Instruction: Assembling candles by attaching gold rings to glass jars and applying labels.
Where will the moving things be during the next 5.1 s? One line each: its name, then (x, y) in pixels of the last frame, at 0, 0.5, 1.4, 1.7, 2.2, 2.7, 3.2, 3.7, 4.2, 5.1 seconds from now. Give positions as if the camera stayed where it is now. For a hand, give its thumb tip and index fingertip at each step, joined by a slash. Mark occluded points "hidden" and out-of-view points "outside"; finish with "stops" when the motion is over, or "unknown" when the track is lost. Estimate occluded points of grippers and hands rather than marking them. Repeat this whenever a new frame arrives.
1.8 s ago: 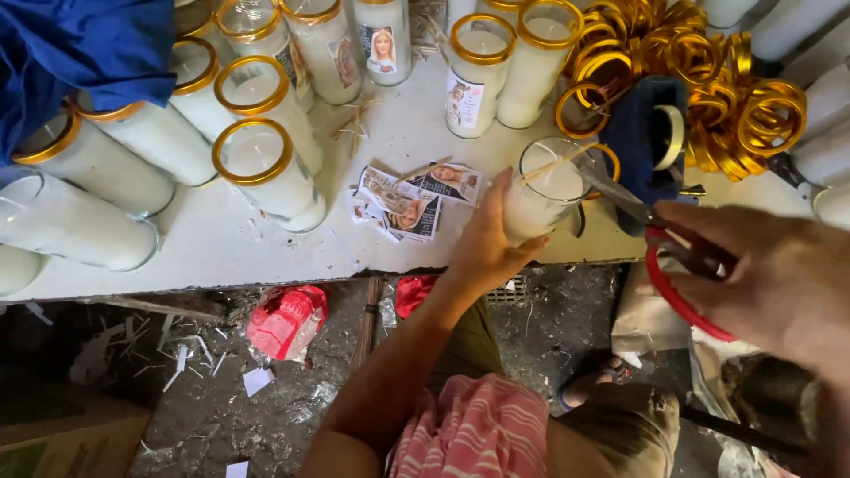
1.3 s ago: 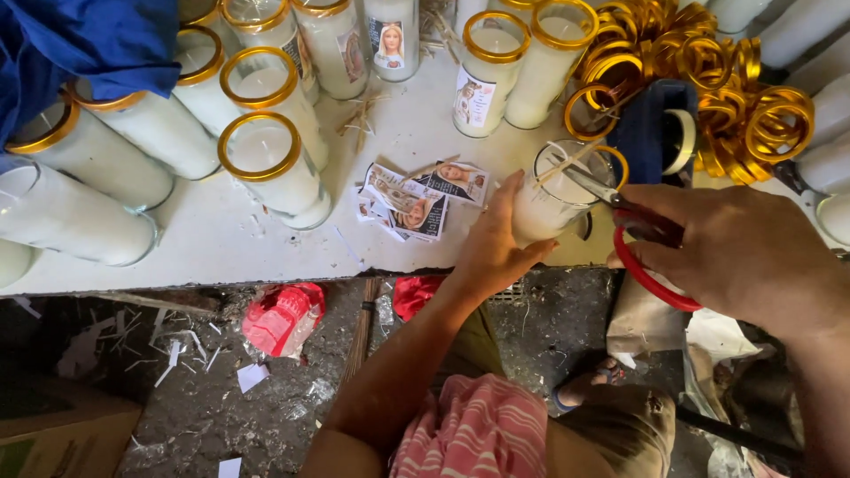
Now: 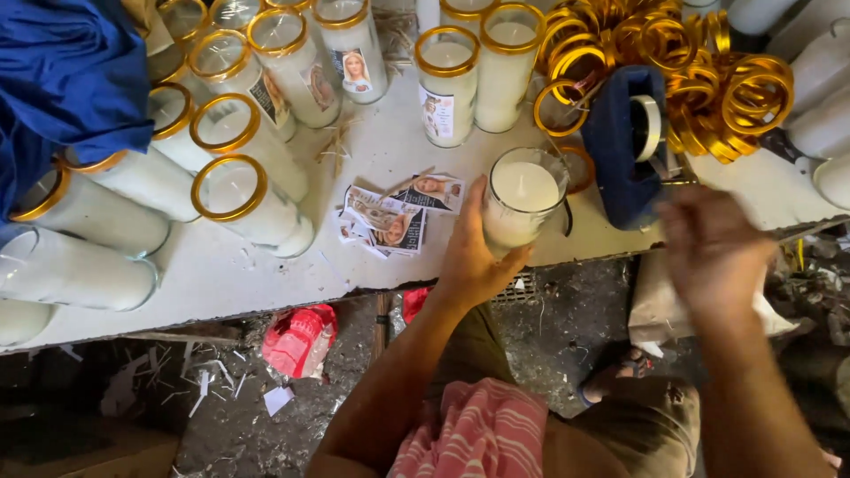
white candle in a glass jar: (521, 199) (512, 194) (508, 195) (513, 189) (526, 331) (495, 320) (504, 318) stops
small black pliers: (567, 216) (588, 211) (635, 199) (645, 341) (614, 353) (541, 334) (537, 332) stops
thin wooden wick stick: hidden (598, 150) (592, 225) stops
left hand: (534, 247)/(488, 176) (522, 249)/(473, 172) (523, 242)/(464, 173) (550, 227)/(485, 169) (551, 360)/(542, 306) (519, 337)/(509, 298) (538, 330)/(515, 304) (537, 329)/(516, 303) (539, 328)/(517, 306) (541, 322)/(515, 305)
right hand: (660, 200)/(671, 193) (574, 207)/(561, 189) (644, 221)/(642, 189) (670, 326)/(656, 300) (596, 359)/(594, 369) (542, 343)/(541, 335) (537, 342)/(537, 336) (537, 339)/(539, 344) (535, 340)/(534, 343) (539, 340)/(543, 346)

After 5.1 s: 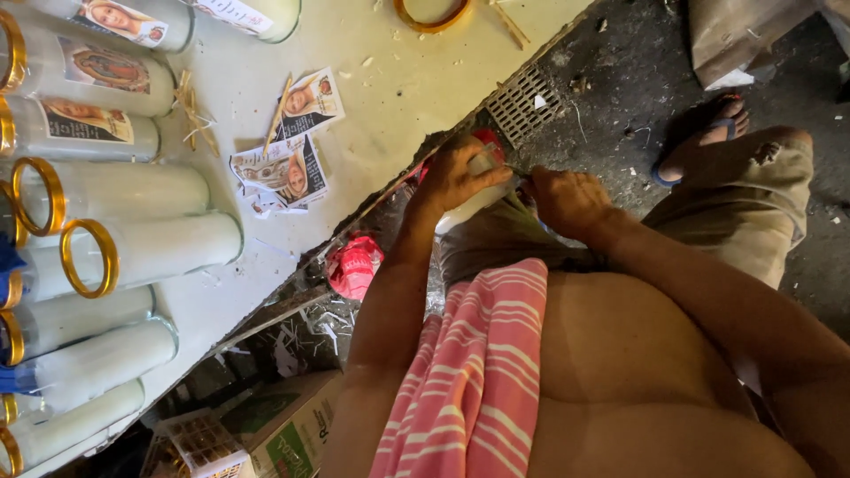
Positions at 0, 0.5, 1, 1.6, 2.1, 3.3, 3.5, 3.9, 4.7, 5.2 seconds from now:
white candle in a glass jar: (477, 189) (477, 191) (479, 190) (473, 190) (487, 181) (313, 69) (318, 68) (318, 67) (288, 82) (279, 89)
small black pliers: (523, 178) (532, 174) (529, 177) (535, 168) (564, 151) (473, 220) (467, 220) (452, 213) (298, 278) (142, 343)
left hand: (513, 175)/(485, 167) (519, 176)/(490, 165) (519, 178)/(489, 168) (502, 204)/(486, 170) (511, 212)/(490, 142) (373, 130)/(262, 73) (384, 124)/(268, 74) (375, 123)/(270, 73) (351, 144)/(254, 88) (331, 151)/(251, 89)
right hand: (533, 186)/(542, 189) (532, 181)/(545, 186) (536, 186)/(542, 190) (540, 179)/(546, 180) (568, 160)/(578, 160) (549, 169)/(546, 176) (550, 164)/(543, 166) (539, 161)/(536, 154) (424, 69)/(431, 69) outside

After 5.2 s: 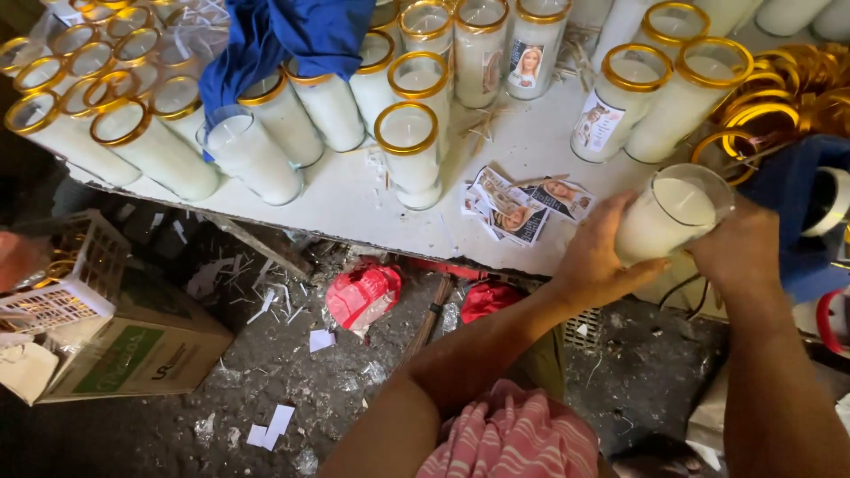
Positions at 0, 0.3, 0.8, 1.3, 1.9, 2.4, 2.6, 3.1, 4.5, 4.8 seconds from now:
white candle in a glass jar: (669, 215) (666, 211) (672, 212) (631, 189) (557, 77) (580, 49) (584, 35) hidden hidden (583, 75)
white candle in a glass jar: hidden hidden outside outside outside outside outside outside (768, 124) (673, 241)
thin wooden wick stick: hidden hidden hidden outside outside outside outside outside hidden (697, 222)
left hand: (665, 265)/(635, 193) (663, 262)/(632, 193) (677, 264)/(635, 187) (647, 236)/(602, 169) (571, 120)/(523, 78) (580, 95)/(542, 43) (577, 88)/(546, 35) outside (791, 111)/(743, 64) (684, 270)/(721, 161)
right hand: (695, 216)/(694, 192) (716, 213)/(723, 200) (673, 252)/(683, 242) (671, 256)/(684, 246) (669, 254)/(685, 245) (670, 254)/(686, 245) (672, 255)/(686, 246) (678, 259)/(689, 242) outside/(849, 300) (849, 313)/outside

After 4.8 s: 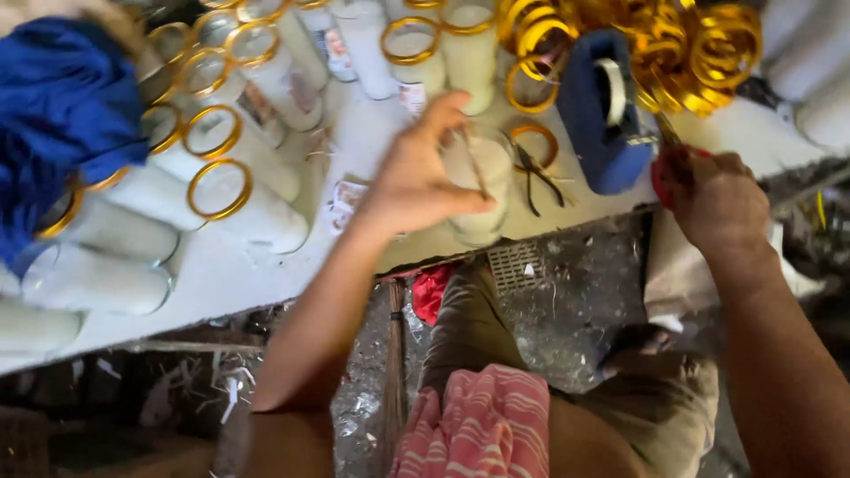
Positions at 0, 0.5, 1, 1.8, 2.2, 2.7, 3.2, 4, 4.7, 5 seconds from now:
white candle in a glass jar: (478, 183) (479, 179) (494, 182) stops
red-handled scissors: (673, 165) (693, 191) (578, 229) (501, 214) (539, 201) (449, 207) (435, 200) (615, 176) (573, 184) (573, 184)
gold ring: (531, 147) (531, 147) (531, 147) (531, 147) (531, 147) (531, 147) (531, 147) (531, 147) (532, 131) (533, 123)
thin wooden wick stick: (475, 162) (476, 166) (495, 165) (499, 163) (508, 163) (505, 152) (508, 149) hidden hidden hidden
left hand: (490, 206)/(472, 101) (475, 225)/(446, 143) (502, 230)/(466, 162) (500, 229)/(468, 166) (504, 231)/(468, 169) (508, 230)/(466, 172) (507, 230)/(466, 173) (503, 227)/(455, 161) (511, 227)/(460, 154) (507, 224)/(463, 156)
right hand: (661, 170)/(691, 174) (698, 226)/(690, 194) (617, 262)/(603, 201) (564, 244)/(546, 195) (600, 228)/(602, 172) (562, 237)/(555, 179) (584, 218)/(565, 167) (665, 178)/(675, 165) (541, 148)/(538, 150) (552, 125)/(548, 101)

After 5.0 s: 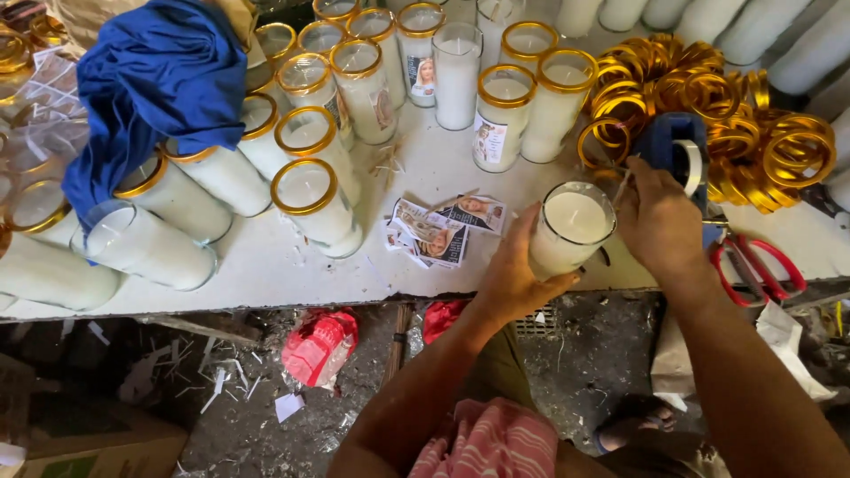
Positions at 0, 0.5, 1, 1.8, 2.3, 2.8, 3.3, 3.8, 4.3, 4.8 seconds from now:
gold ring: (606, 183) (618, 171) (641, 165) (577, 207) (580, 207) (580, 206) (588, 202) (585, 206) (590, 201) (591, 197)
left hand: (580, 277)/(543, 202) (580, 279)/(547, 206) (580, 278)/(548, 206) (590, 254)/(556, 173) (591, 247)/(566, 177) (583, 240)/(573, 194) (597, 246)/(553, 177) (588, 240)/(561, 173) (585, 239)/(566, 172) (583, 236)/(569, 167)
right hand: (626, 189)/(627, 166) (649, 173)/(648, 139) (663, 147)/(663, 138) (603, 185)/(596, 175) (600, 179)/(592, 170) (603, 182)/(589, 170) (596, 170)/(588, 171) (626, 172)/(617, 174) (618, 205)/(619, 179) (595, 225)/(617, 179)

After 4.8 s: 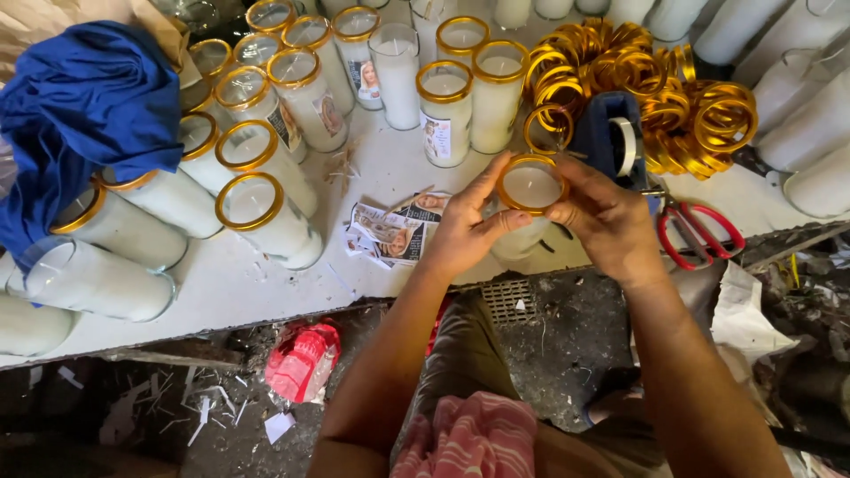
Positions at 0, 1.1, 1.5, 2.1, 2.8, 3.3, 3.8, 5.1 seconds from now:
left hand: (529, 221)/(508, 156) (648, 316)/(656, 273) (672, 291)/(689, 259) (653, 307)/(659, 263) (627, 329)/(640, 274) (609, 316)/(619, 281) (601, 273)/(607, 262) (573, 205)/(505, 149)
right hand: (538, 210)/(552, 163) (664, 182)/(689, 150) (740, 377)/(758, 348) (645, 211)/(648, 188) (656, 207)/(639, 190) (658, 206)/(639, 190) (618, 283)/(620, 237) (579, 329)/(594, 285)

